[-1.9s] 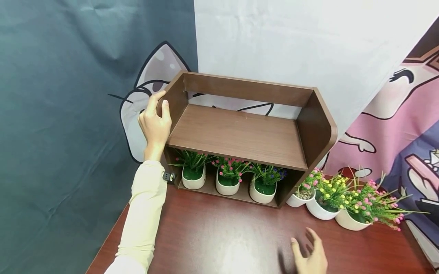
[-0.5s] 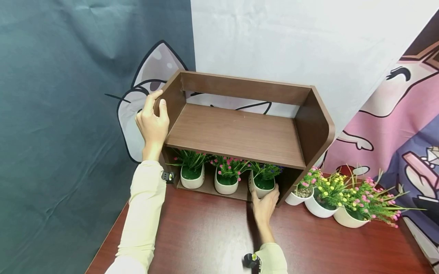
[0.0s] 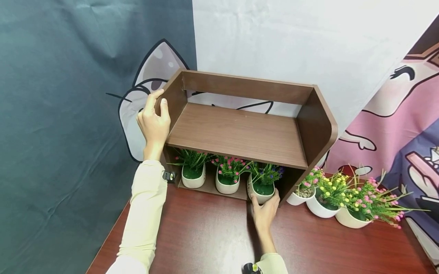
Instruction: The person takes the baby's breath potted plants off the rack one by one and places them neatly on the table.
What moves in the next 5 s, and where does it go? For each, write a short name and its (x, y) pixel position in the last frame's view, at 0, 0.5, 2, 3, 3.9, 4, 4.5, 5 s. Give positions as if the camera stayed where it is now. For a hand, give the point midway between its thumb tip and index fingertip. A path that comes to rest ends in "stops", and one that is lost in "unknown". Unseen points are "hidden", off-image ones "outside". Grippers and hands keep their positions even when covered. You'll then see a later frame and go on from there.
white pot with purple flowers: (263, 185) (263, 192) (309, 227) (304, 219) stops
right hand: (264, 192) (265, 204) (312, 243) (308, 234) (311, 235) (315, 238) (295, 247) (261, 234)

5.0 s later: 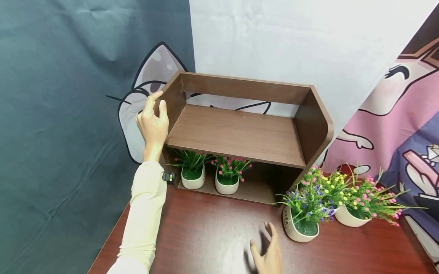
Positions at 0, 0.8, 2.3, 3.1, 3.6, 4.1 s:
white pot with pink flowers: (228, 176) (228, 176) (228, 176) (229, 178) (234, 188) (236, 197)
right hand: (261, 233) (235, 199) (228, 184) (230, 187) (234, 198) (237, 210)

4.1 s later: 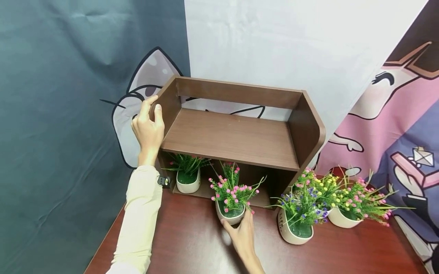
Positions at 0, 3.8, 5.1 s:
white pot with pink flowers: (232, 199) hidden (336, 230)

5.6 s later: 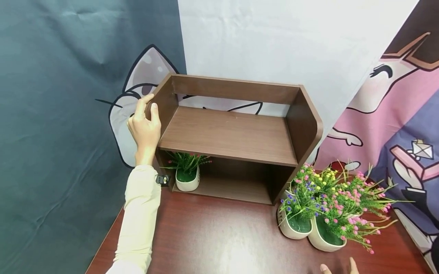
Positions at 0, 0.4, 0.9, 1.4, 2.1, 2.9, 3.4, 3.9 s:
white pot with pink flowers: (187, 172) (187, 172) (187, 172) (187, 172) (186, 172) (188, 176) (201, 185) (210, 193)

